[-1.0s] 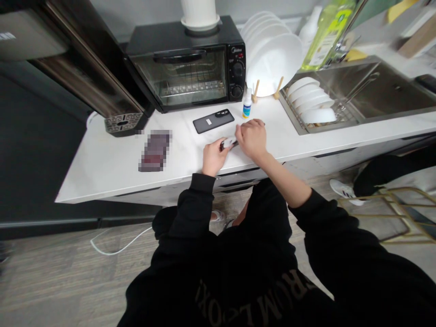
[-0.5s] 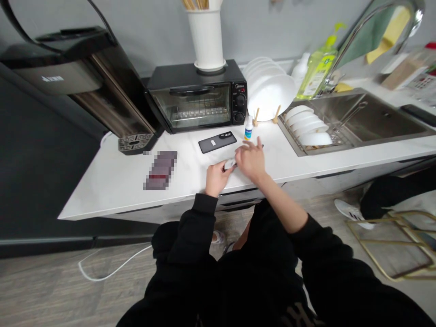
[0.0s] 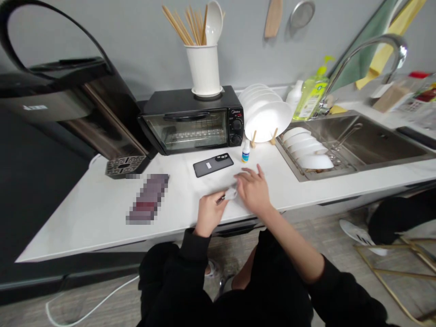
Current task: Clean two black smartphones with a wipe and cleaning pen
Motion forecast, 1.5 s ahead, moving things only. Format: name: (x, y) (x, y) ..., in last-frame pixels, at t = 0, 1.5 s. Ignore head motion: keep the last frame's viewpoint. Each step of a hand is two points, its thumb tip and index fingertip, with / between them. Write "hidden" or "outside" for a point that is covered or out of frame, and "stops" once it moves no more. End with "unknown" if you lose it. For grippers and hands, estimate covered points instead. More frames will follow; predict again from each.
right hand: (239, 180)/(234, 179) (230, 188)/(224, 181)

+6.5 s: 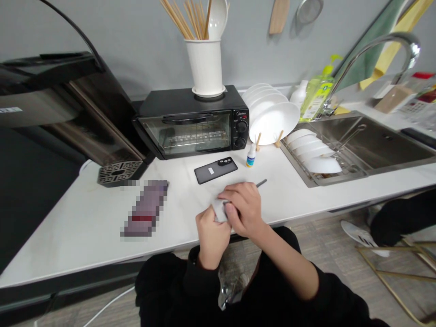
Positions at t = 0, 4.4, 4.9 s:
black smartphone: (244, 194) (244, 190) (246, 181)
white wipe: (220, 210) (233, 200) (231, 199)
left hand: (227, 208)/(226, 217) (240, 204)/(239, 197) unknown
right hand: (223, 207)/(214, 202) (230, 178)/(229, 185) (220, 190)/(217, 191)

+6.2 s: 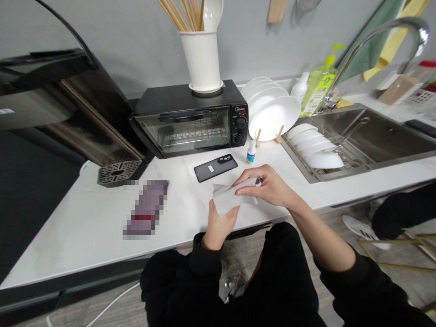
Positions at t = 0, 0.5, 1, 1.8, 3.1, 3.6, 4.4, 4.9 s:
black smartphone: (244, 187) (233, 191) (239, 195) (246, 200) (248, 201) (248, 201) (245, 202) (244, 202)
white wipe: (226, 199) (220, 189) (215, 181) (252, 197) (241, 196) (233, 204) (254, 188) (253, 189)
right hand: (235, 194)/(234, 190) (217, 198)/(225, 197) (224, 186)/(231, 196) (258, 186)/(255, 191) (226, 225)/(236, 193) (221, 241)/(227, 201) (240, 214)/(248, 184) (243, 216)/(250, 187)

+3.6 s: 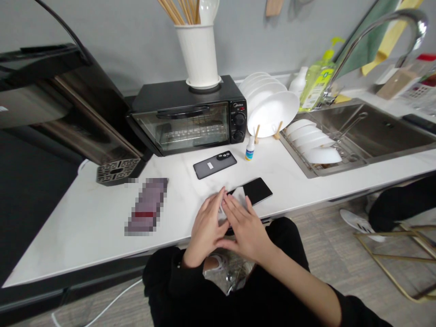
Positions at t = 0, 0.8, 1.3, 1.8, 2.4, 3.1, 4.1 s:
white wipe: (233, 200) (253, 184) (252, 185) (251, 184) (250, 186) (232, 203) (231, 201)
right hand: (221, 236)/(227, 197) (240, 209)/(247, 180) (243, 211)/(249, 183) (241, 207)/(247, 182) (241, 211)/(247, 183) (224, 245)/(223, 206) (224, 235)/(225, 199)

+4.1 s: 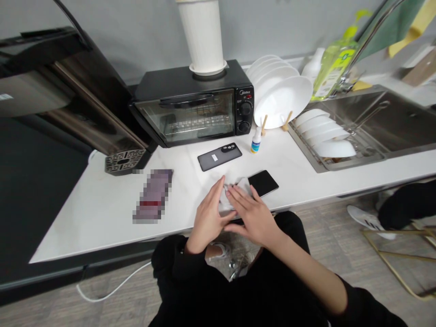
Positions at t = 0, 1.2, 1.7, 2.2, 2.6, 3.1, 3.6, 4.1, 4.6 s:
black smartphone: (254, 189) (254, 188) (254, 187) (251, 189) (251, 192) (251, 181) stops
white wipe: (234, 193) (234, 195) (235, 193) (242, 184) (260, 178) (251, 190) (267, 185) (251, 179) (233, 193)
dark translucent phone case with white label: (219, 156) (219, 156) (219, 156) (219, 156) (219, 156) (220, 157) (224, 169) (242, 192) (246, 189)
left hand: (233, 209)/(225, 177) (232, 210)/(226, 177) (232, 209)/(224, 176) (235, 210)/(222, 175) (233, 205)/(224, 169) (212, 170)/(207, 152) (207, 174)/(206, 181) (236, 206)/(227, 185) (232, 207)/(220, 177)
right hand: (227, 227)/(229, 191) (221, 236)/(223, 198) (223, 229)/(227, 191) (235, 213)/(239, 183) (261, 196)/(259, 176) (265, 204)/(252, 193) (283, 183)/(276, 181) (251, 196)/(248, 181) (224, 238)/(223, 205)

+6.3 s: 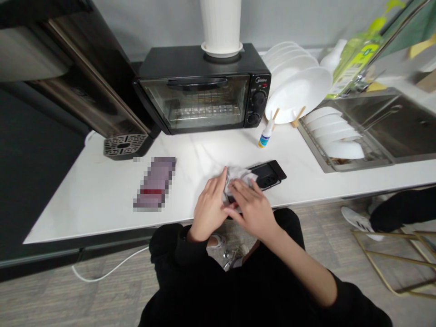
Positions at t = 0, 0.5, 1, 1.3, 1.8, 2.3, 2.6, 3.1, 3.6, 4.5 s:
white wipe: (240, 180) (259, 173) (262, 173) (236, 182) (250, 178) (261, 175) (238, 191) (235, 191) (235, 189) (266, 171)
right hand: (226, 209)/(231, 186) (243, 197)/(250, 174) (263, 194)/(261, 179) (220, 215)/(230, 186) (233, 204)/(240, 180) (248, 196)/(251, 178) (239, 210)/(235, 195) (230, 213)/(227, 197) (230, 207)/(228, 189) (257, 194)/(259, 175)

